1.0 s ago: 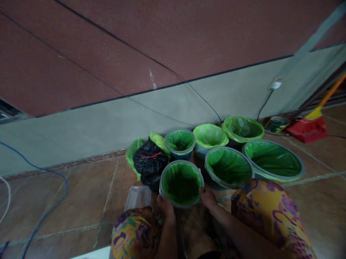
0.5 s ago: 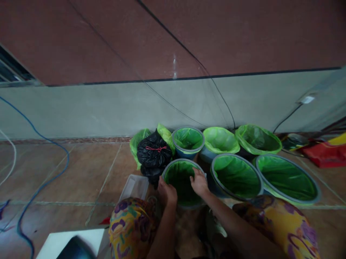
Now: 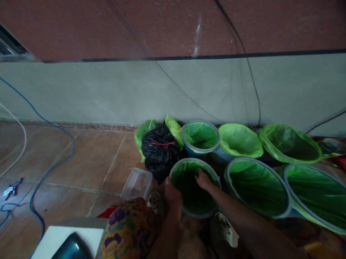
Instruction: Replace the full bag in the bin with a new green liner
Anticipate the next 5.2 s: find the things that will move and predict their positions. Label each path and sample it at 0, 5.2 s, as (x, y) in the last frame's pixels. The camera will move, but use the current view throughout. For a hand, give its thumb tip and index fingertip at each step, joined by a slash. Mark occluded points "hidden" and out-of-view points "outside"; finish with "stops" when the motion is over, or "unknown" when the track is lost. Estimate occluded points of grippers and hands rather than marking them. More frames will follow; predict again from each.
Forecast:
gray-rimmed bin with green liner: (195, 187) (196, 175)
left hand: (172, 187)/(169, 177) (188, 189)/(191, 190)
right hand: (196, 175)/(197, 168) (317, 209)/(310, 208)

